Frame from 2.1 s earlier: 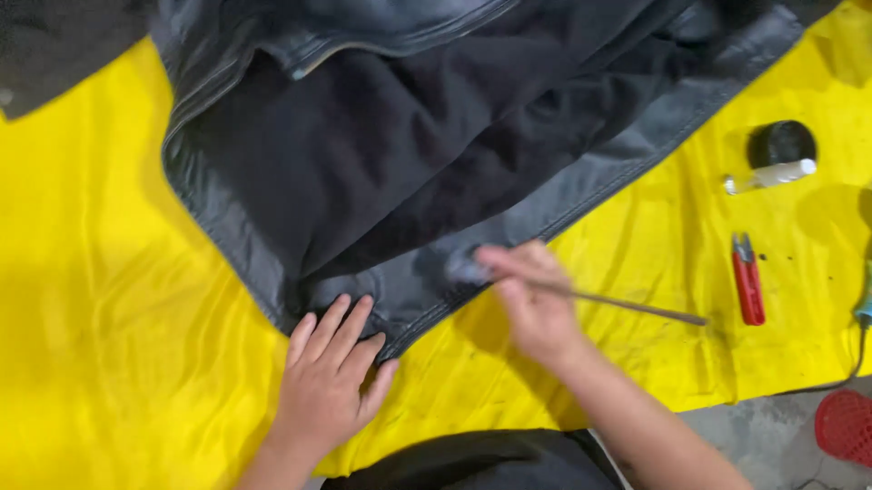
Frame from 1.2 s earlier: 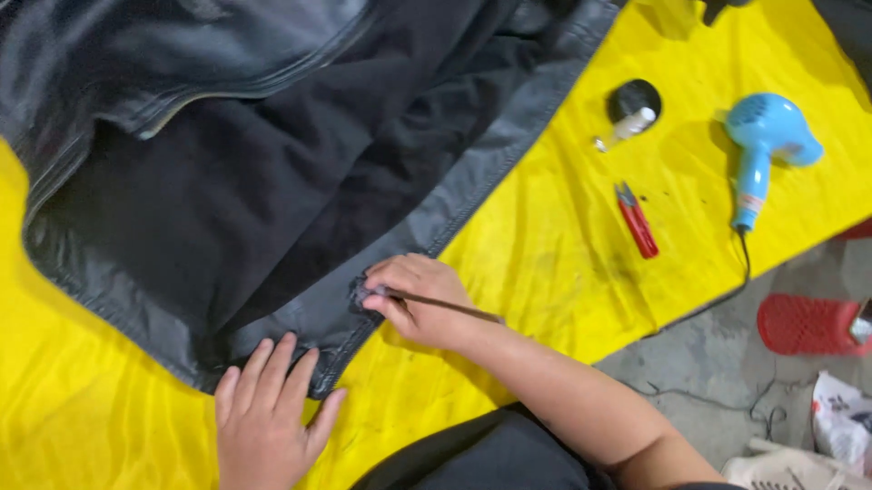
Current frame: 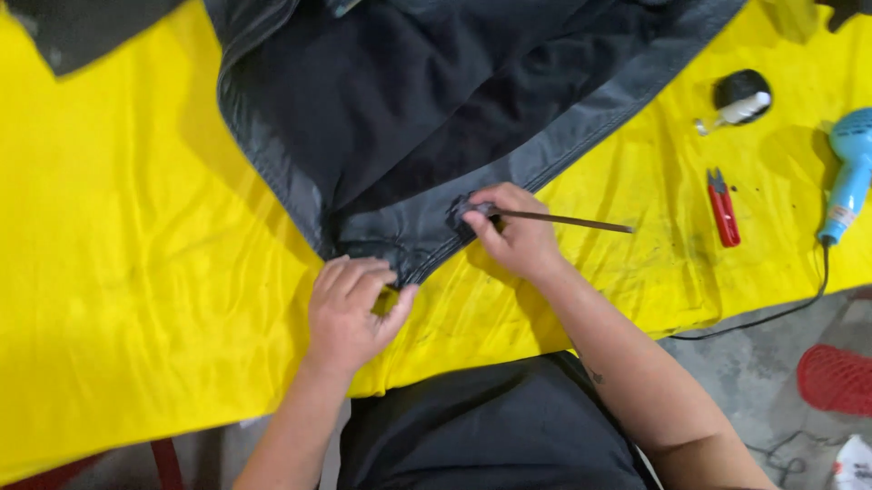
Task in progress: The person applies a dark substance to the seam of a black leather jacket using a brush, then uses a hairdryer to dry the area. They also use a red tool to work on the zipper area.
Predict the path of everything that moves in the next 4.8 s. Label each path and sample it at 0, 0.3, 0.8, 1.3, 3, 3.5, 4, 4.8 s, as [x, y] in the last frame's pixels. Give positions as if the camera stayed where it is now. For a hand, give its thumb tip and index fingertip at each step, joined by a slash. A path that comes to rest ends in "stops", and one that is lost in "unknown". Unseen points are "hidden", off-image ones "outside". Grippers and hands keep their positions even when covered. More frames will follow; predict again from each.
black leather jacket: [429, 95] [428, 95] [424, 96] [426, 95] [452, 52] [452, 52] [452, 52] [459, 17]
wooden stick brush with gray cloth tip: [545, 218] [515, 220] [491, 199] [447, 210] outside [820, 52] [842, 104] [624, 36]
left hand: [410, 289]/[394, 280] [343, 240]/[264, 196] [307, 230]/[270, 188] [308, 238]/[255, 196] unknown
right hand: [465, 215]/[470, 203] [416, 230]/[420, 213] [432, 239]/[436, 230] [400, 242]/[401, 230] [808, 81]/[825, 74] [772, 81]/[777, 76] [783, 41]/[717, 77] [586, 25]/outside

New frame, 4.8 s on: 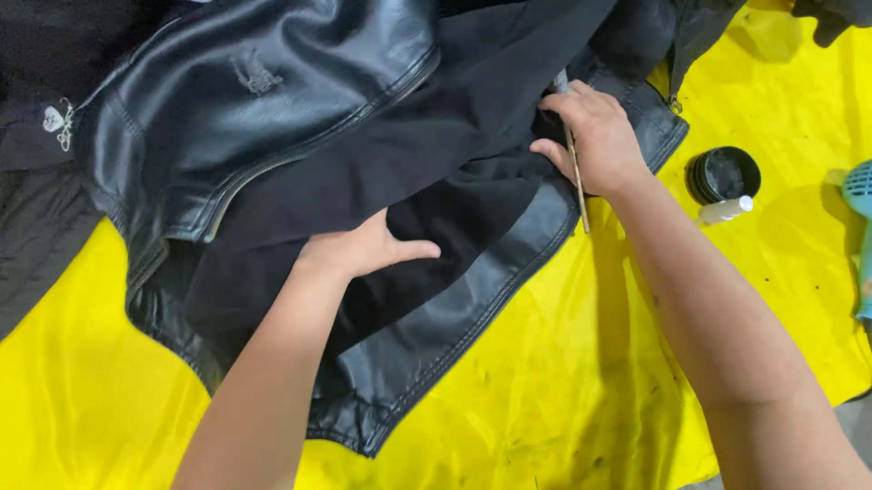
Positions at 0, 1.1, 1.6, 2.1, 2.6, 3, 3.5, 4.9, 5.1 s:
black leather jacket: [381, 184] [376, 243] [369, 235] [346, 246] [358, 242] [377, 227] [371, 227] [357, 240] [362, 238]
wooden stick brush with gray cloth tip: [572, 157] [642, 264] [472, 426] [396, 441] [470, 306] [418, 348] [450, 338] [246, 417] [332, 402]
left hand: [451, 245]/[395, 154] [261, 466]/[214, 450] [249, 425]/[209, 405] [212, 416]/[207, 373] [346, 435]/[352, 419] [368, 447]/[328, 368] [362, 440]/[329, 371] [186, 465]/[169, 379] [238, 452]/[196, 386]
right hand: [528, 150]/[537, 105] [605, 214]/[593, 211] [413, 391]/[394, 346] [335, 397]/[310, 377] [422, 323]/[406, 318] [350, 401]/[351, 396] [400, 388]/[401, 378] [243, 452]/[235, 440] [299, 464]/[297, 443]

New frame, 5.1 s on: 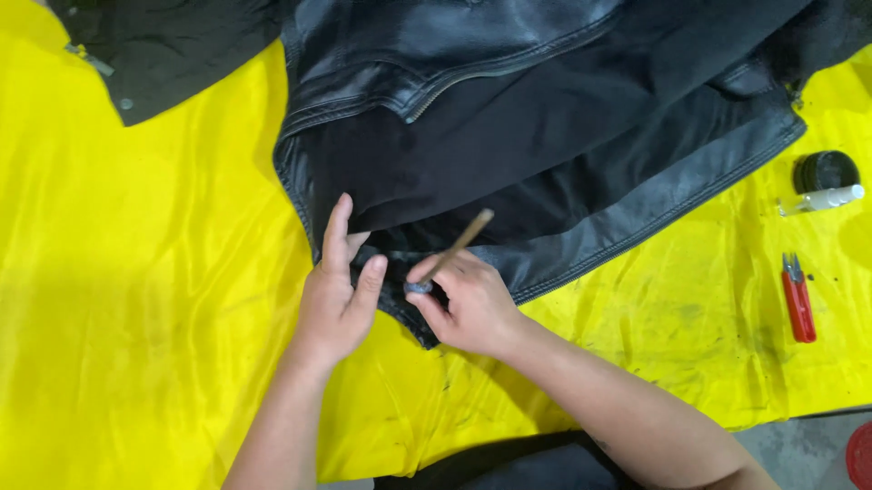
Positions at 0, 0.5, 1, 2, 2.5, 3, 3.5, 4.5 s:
black leather jacket: [511, 122] [505, 127] [505, 136] [488, 141] [481, 145] stops
wooden stick brush with gray cloth tip: [451, 252] [475, 265] [484, 281] [632, 244] [745, 232] [706, 227] [533, 276] [664, 233]
left hand: [374, 260]/[343, 199] [403, 270]/[397, 250] [399, 279]/[402, 244] [419, 282]/[393, 233] [509, 302]/[503, 253] [478, 275]/[470, 229] [437, 273]/[429, 227] [446, 273]/[433, 227]
right hand: [410, 294]/[410, 278] [425, 287]/[429, 275] [430, 299]/[429, 291] [545, 260]/[552, 246] [623, 231]/[624, 223] [595, 236]/[604, 226] [471, 289]/[475, 276] [591, 248]/[596, 239]

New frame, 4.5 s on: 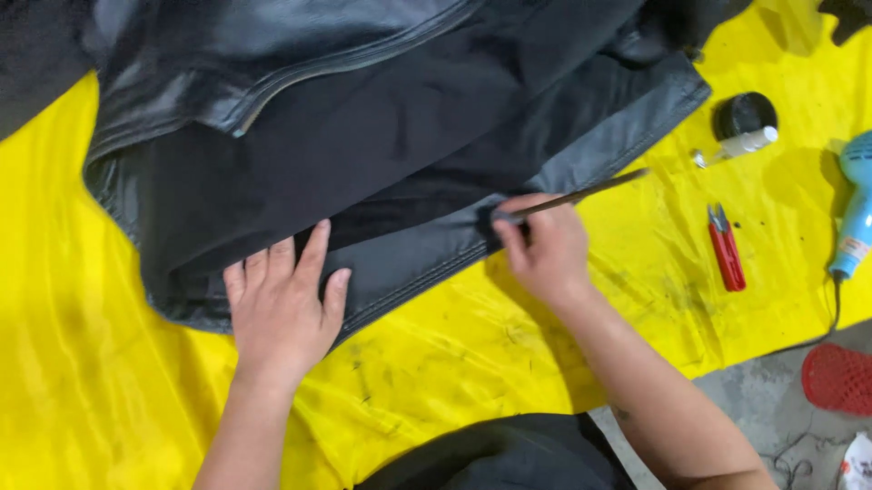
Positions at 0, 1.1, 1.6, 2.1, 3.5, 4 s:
black leather jacket: [361, 129] [367, 129] [340, 133] [353, 133] stops
wooden stick brush with gray cloth tip: [570, 197] [486, 238] [500, 259] [659, 185] [556, 149] [576, 203]
left hand: [344, 274]/[325, 225] [301, 264]/[279, 228] [280, 287]/[214, 253] [484, 306]/[488, 265] [390, 252]/[368, 192] [382, 254]/[358, 198]
right hand: [501, 223]/[504, 213] [427, 262]/[430, 254] [445, 266]/[442, 266] [561, 200]/[559, 196] [514, 204]/[515, 197] [735, 163]/[806, 143]

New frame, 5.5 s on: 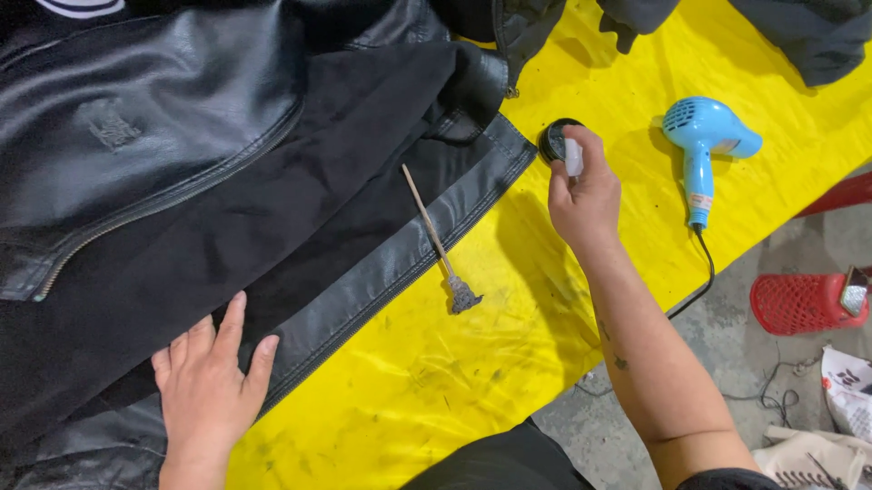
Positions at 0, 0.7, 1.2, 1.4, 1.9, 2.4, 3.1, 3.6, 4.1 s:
wooden stick brush with gray cloth tip: [437, 242] [437, 242] [437, 242] [437, 242] [437, 242] [437, 242] [416, 253] [525, 190] [508, 158]
small clear spray bottle: [574, 157] [335, 310] [272, 342] [429, 247] [601, 108] [556, 90] stops
left hand: [274, 341]/[238, 297] [55, 397]/[99, 346] outside outside/[13, 362] [47, 359]/[77, 340] unknown
right hand: [558, 165]/[564, 134] [322, 316]/[296, 304] [261, 353]/[232, 330] [395, 259]/[402, 247] [586, 103]/[598, 93] [538, 88]/[561, 70] [416, 298]/[435, 296] [478, 240]/[474, 243] [469, 212]/[478, 206]

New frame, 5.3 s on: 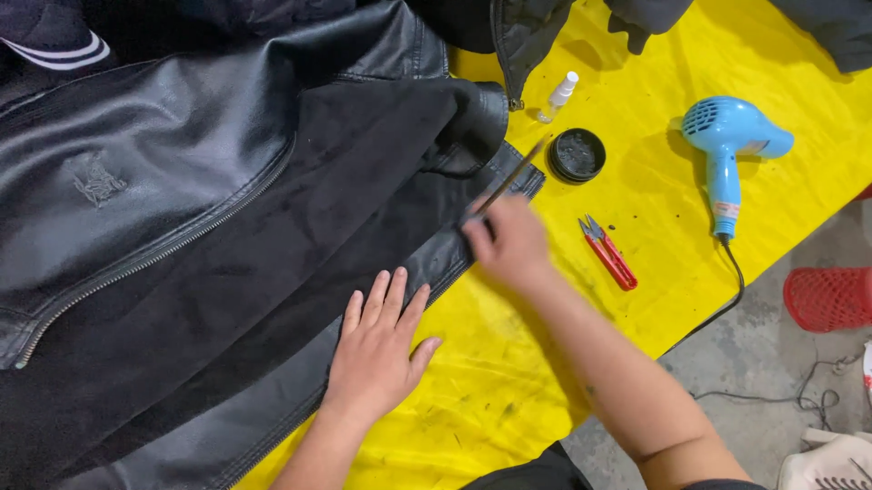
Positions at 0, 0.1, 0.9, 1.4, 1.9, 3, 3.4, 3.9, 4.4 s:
wooden stick brush with gray cloth tip: [507, 182] [548, 137] [521, 213] [534, 203] [461, 239] [551, 186] [559, 152] [482, 192] [504, 209]
left hand: [441, 343]/[429, 287] [443, 344]/[430, 287] [430, 336]/[420, 287] [429, 339]/[420, 291] [431, 340]/[413, 291] [431, 341]/[412, 292] [384, 320]/[381, 296] [384, 321]/[374, 282] [386, 323]/[377, 280]
right hand: [466, 224]/[471, 219] [489, 190]/[497, 185] [463, 248]/[471, 234] [483, 231]/[492, 218] [429, 265]/[435, 253] [482, 216]/[491, 205] [485, 193]/[494, 180] [427, 237]/[432, 223] [443, 256]/[450, 241]

